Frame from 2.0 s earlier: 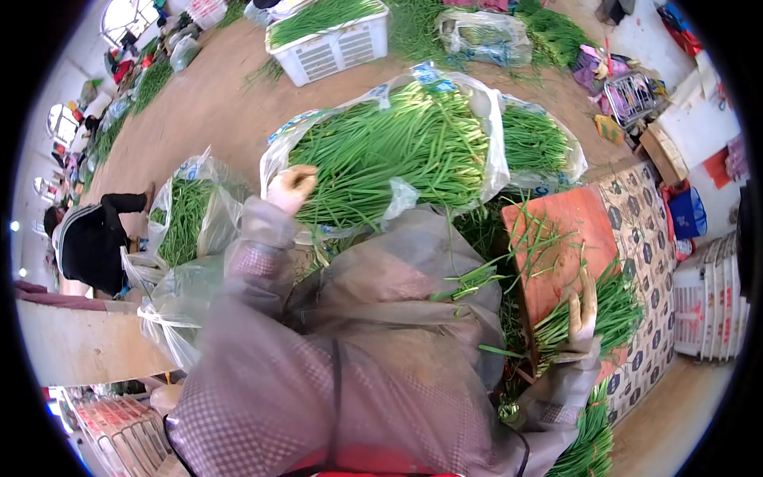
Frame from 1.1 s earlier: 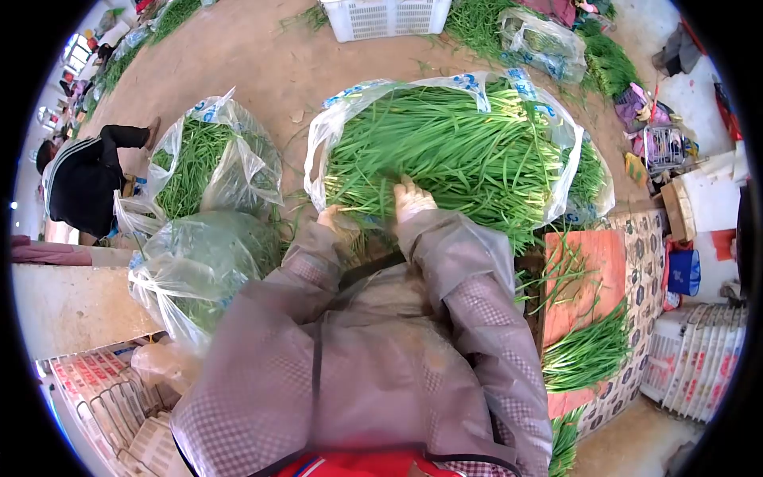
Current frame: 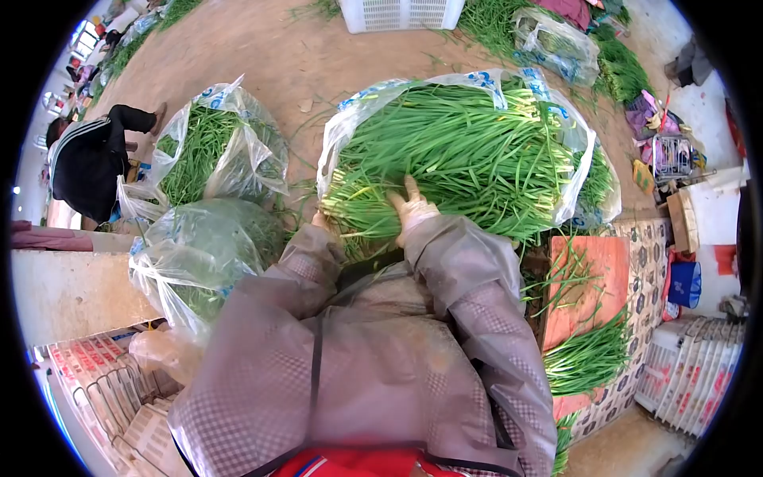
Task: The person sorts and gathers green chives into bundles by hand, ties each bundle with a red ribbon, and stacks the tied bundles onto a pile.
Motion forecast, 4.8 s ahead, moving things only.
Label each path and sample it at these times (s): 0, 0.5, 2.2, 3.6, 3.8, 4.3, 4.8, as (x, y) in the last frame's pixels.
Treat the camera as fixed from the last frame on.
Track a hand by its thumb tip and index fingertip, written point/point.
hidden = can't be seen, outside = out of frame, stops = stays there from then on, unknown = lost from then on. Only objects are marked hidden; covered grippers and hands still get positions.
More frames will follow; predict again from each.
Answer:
bunch of green chives: (384, 211) (379, 213) (407, 163) (419, 176) (413, 172) (477, 159) (496, 157)
right hand: (400, 242)/(397, 194) (400, 247)/(399, 208) (447, 165)/(432, 171) (418, 245)/(440, 171) (409, 211)/(419, 147) (477, 171)/(497, 108) (480, 186)/(539, 106)

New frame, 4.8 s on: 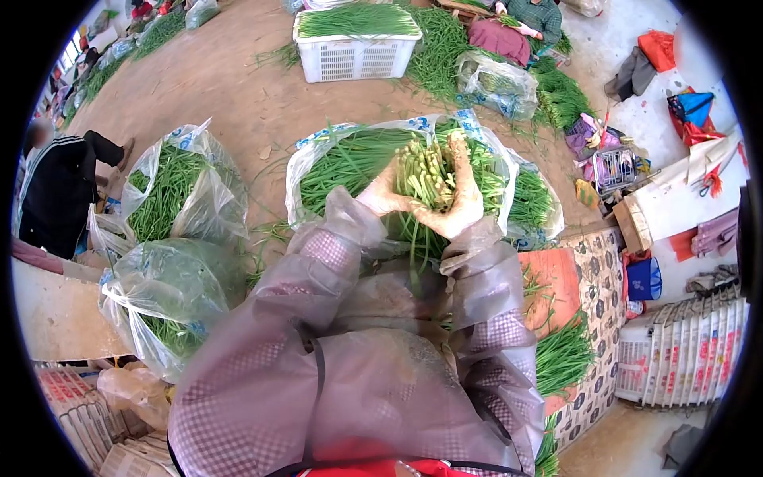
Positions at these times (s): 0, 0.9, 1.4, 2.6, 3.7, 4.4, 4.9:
bunch of green chives: (427, 185) (453, 242) (488, 263) (523, 264) (577, 297) (515, 328) (514, 346)
left hand: (421, 207)/(417, 147) (463, 256)/(479, 202) (450, 264)/(460, 213) (455, 269)/(472, 298) (508, 299)/(518, 316) (490, 347)/(492, 357) (469, 379)/(490, 336)
right hand: (415, 209)/(459, 140) (446, 239)/(438, 204) (525, 248)/(534, 236) (444, 344)/(440, 338) (497, 360)/(506, 360) (532, 353)/(511, 332) (530, 361)/(515, 334)

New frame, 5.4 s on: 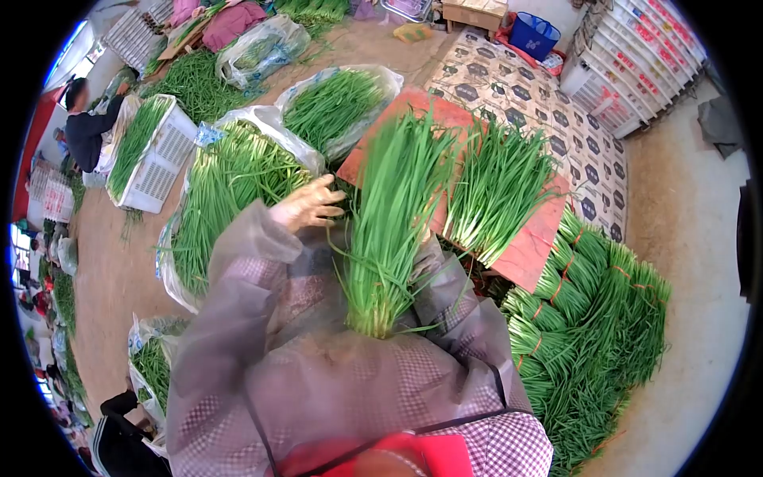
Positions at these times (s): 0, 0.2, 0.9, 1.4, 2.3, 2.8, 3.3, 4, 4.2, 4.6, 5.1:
bunch of green chives: (393, 221) (386, 205) (433, 93) (409, 79) (332, 127) (265, 252) (261, 260) (260, 262) (254, 273) (251, 280) (251, 284)
left hand: (326, 198)/(333, 179) (378, 217)/(375, 150) (428, 126)/(419, 73) (408, 117)/(396, 65) (331, 116)/(323, 88) (213, 213)/(217, 195) (181, 236)/(183, 235) (179, 249)/(177, 240) (171, 263)/(170, 254) (166, 271)/(165, 265) (161, 282)/(160, 272)
right hand: (396, 237)/(392, 207) (392, 217)/(387, 181) (422, 144)/(419, 102) (415, 94)/(406, 64) (325, 133)/(309, 97) (297, 270)/(279, 227) (358, 251)/(355, 237) (318, 251)/(323, 230) (352, 250)/(350, 236) (356, 229)/(363, 216) (383, 238)/(386, 238)

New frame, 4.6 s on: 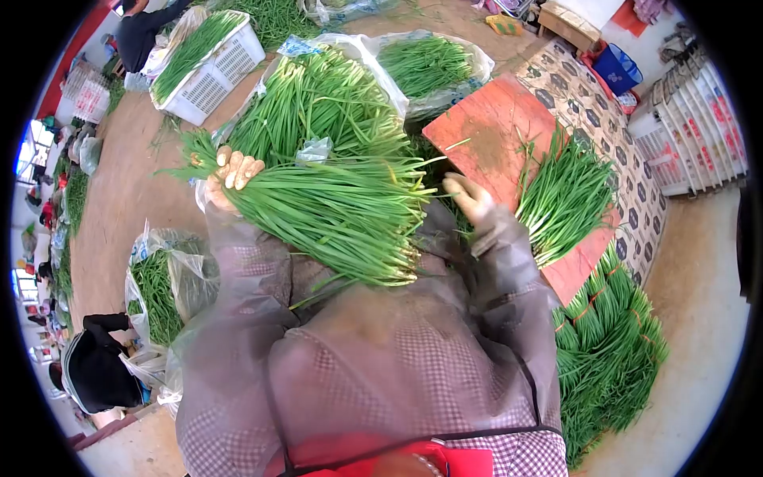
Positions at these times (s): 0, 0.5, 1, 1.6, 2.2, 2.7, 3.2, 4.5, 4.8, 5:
bunch of green chives: (322, 209) (316, 214) (322, 211) (323, 203) (323, 198) (323, 193) (326, 192) (327, 191) (328, 186) (329, 183)
left hand: (220, 172)/(220, 165) (206, 184)/(209, 173) (215, 182)/(217, 170) (224, 166)/(224, 164) (225, 164)/(227, 169) (228, 164)/(229, 168) (230, 165)/(232, 175) (230, 164)/(233, 172) (231, 167)/(235, 173) (233, 162)/(237, 162)
right hand: (444, 190)/(448, 180) (448, 208)/(449, 209) (461, 191)/(448, 191) (406, 201)/(414, 202) (384, 198)/(382, 197) (460, 206)/(461, 199) (413, 164)/(406, 165) (406, 192)/(403, 193) (447, 183)/(447, 188) (406, 172)/(399, 168)

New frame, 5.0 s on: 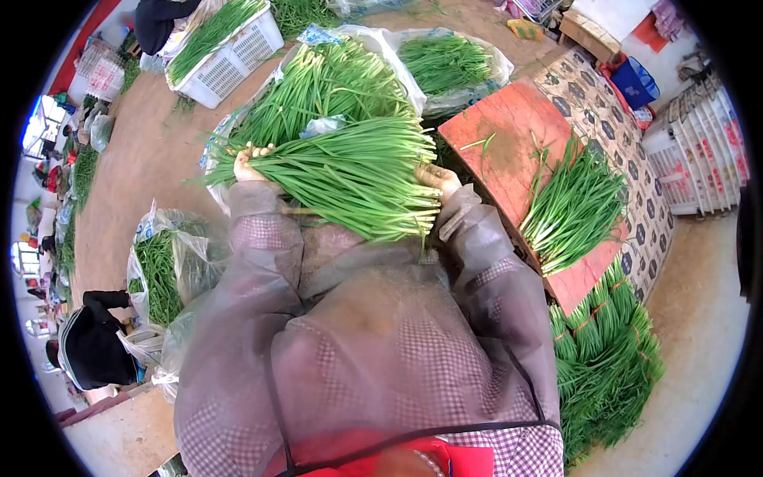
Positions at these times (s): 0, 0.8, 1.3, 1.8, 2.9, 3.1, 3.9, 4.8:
left hand: (246, 147)/(249, 147) (249, 154)/(251, 151) (249, 155)/(253, 160) (246, 153)/(250, 151) (249, 153)/(251, 165) (249, 154)/(251, 158) stops
right hand: (420, 169)/(413, 164) (529, 189)/(518, 178) (399, 203)/(403, 190) (497, 213)/(491, 210) (461, 233)/(479, 203) (427, 216)/(429, 202) (447, 211)/(452, 214) (429, 216)/(430, 213)

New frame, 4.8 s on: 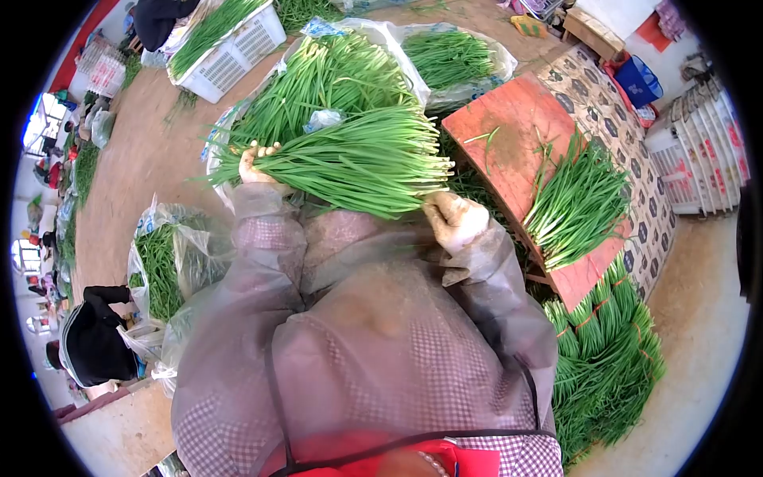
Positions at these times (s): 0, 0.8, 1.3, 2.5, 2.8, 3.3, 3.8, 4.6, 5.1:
bunch of green chives: (346, 162) (349, 161) (343, 192) (331, 202) (329, 202) (320, 210) (320, 207) (316, 209) (323, 211)
left hand: (251, 147)/(255, 146) (252, 146)/(255, 159) (234, 146)/(233, 150) (225, 166)/(226, 164) (224, 169)/(225, 166) (214, 178)/(213, 174) (211, 177)/(211, 172) (215, 171)/(216, 166) (219, 174)/(219, 169)
right hand: (433, 208)/(434, 205) (454, 207)/(450, 220) (441, 212)/(420, 198) (409, 218)/(401, 206) (457, 197)/(452, 206) (446, 211)/(438, 217) (414, 215)/(412, 210) (371, 182)/(374, 175) (460, 220)/(459, 239)

